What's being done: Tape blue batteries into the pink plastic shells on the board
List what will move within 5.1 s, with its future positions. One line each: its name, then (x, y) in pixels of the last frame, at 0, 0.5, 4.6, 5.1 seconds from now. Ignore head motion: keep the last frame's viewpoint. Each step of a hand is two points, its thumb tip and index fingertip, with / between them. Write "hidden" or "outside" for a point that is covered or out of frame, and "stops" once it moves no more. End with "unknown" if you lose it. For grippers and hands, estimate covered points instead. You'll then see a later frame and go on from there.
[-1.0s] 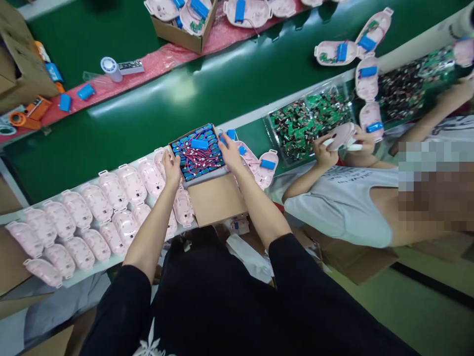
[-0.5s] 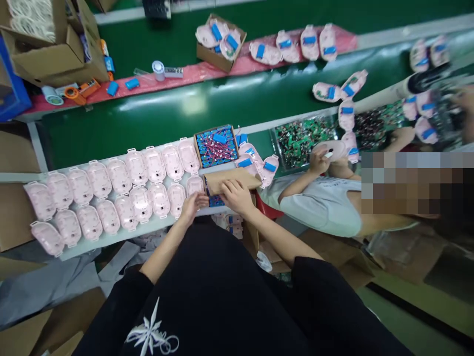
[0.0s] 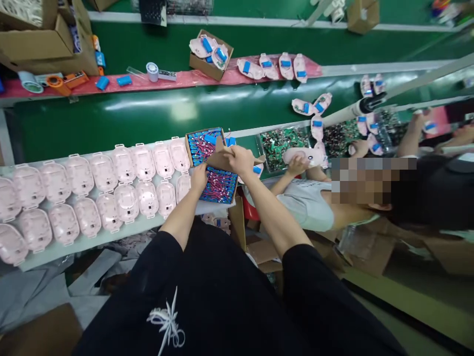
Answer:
right hand: (228, 149)/(231, 150) (221, 172)/(219, 173) unknown

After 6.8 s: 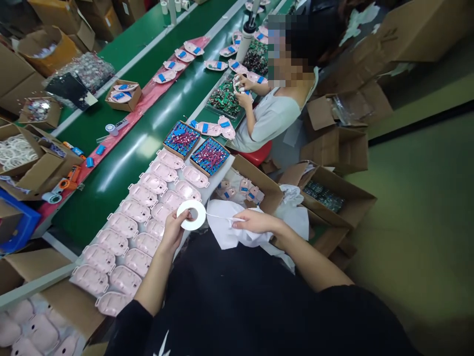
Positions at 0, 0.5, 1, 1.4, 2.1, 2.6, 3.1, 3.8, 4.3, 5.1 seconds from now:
white tape roll: (191, 215) (154, 218) (144, 245) (140, 268) (152, 293) (153, 275) (152, 271) (147, 282) (143, 289) (143, 287)
white paper sheet: (228, 223) (218, 259) hidden hidden hidden hidden hidden hidden hidden hidden
left hand: (188, 207)/(187, 208) (149, 214)/(148, 211) (127, 241)/(140, 233) (128, 287)/(137, 253) (164, 306)/(142, 282) (166, 278)/(132, 267) (171, 266)/(129, 266) (167, 285)/(129, 270) (164, 288)/(130, 274) (160, 288)/(133, 269)
right hand: (229, 227)/(234, 229) (222, 258)/(228, 257) unknown

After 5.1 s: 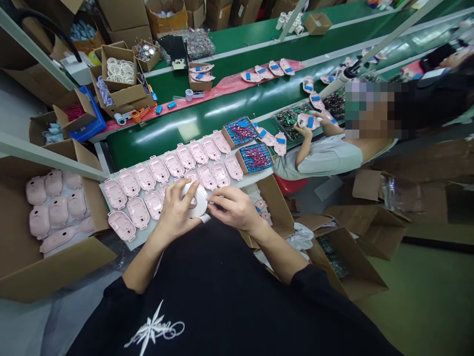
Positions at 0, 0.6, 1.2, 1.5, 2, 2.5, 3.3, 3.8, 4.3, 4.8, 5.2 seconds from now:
white tape roll: (196, 199) (201, 208) (207, 209) (210, 209) (213, 214) (207, 204) (199, 197) (206, 206) (210, 210) (209, 211) (217, 213)
left hand: (198, 212)/(200, 180) (198, 220)/(206, 192) (211, 226)/(211, 189) (216, 229)/(214, 190) (216, 230)/(217, 194) (212, 218)/(206, 183) (202, 206)/(195, 178) (213, 218)/(203, 186) (211, 223)/(211, 193) (213, 222)/(211, 196) (220, 224)/(218, 201)
right hand: (211, 203)/(207, 203) (262, 170)/(259, 171) (254, 228)/(258, 234) (264, 238)/(260, 238) (249, 219)/(249, 221) (229, 212)/(230, 214) (247, 216)/(232, 201) (228, 209)/(227, 198) (221, 216)/(218, 214) (216, 220)/(217, 220) (234, 201)/(233, 207)

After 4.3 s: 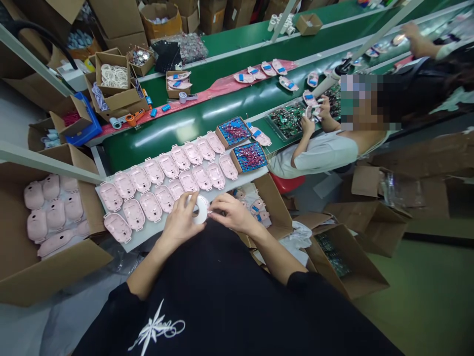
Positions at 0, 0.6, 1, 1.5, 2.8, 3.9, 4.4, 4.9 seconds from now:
white tape roll: (199, 209) (200, 210) (207, 212) (191, 210) (196, 207) hidden (209, 174) (206, 171)
blue battery: hidden hidden hidden hidden hidden hidden (235, 124) (250, 121)
left hand: (202, 222)/(200, 192) (204, 221)/(202, 195) (210, 223)/(207, 200) (200, 221)/(187, 194) (204, 213)/(188, 196) unknown
right hand: (209, 214)/(207, 212) (206, 218)/(207, 219) (222, 200)/(223, 206) (249, 232)/(260, 238) (212, 211)/(212, 214) (247, 150)/(244, 147) (236, 127)/(235, 123) (251, 119)/(254, 119)

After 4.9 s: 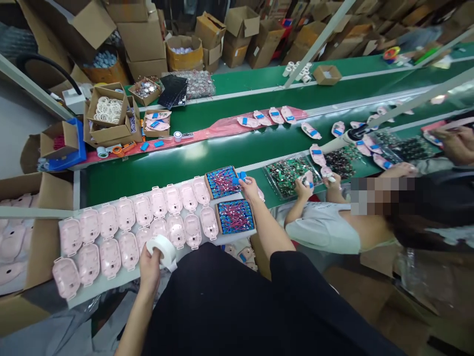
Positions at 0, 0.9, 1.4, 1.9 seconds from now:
white tape roll: (161, 251) (175, 252) (174, 251) (170, 250)
blue battery: (238, 180) (202, 229) (189, 243) (207, 215)
left hand: (160, 245)/(157, 244) (169, 250)/(168, 241) (168, 251)/(165, 243) (174, 243)/(167, 239)
right hand: (238, 179)/(243, 178) (200, 239)/(197, 221) (181, 259)/(179, 235) (205, 217)/(210, 209)

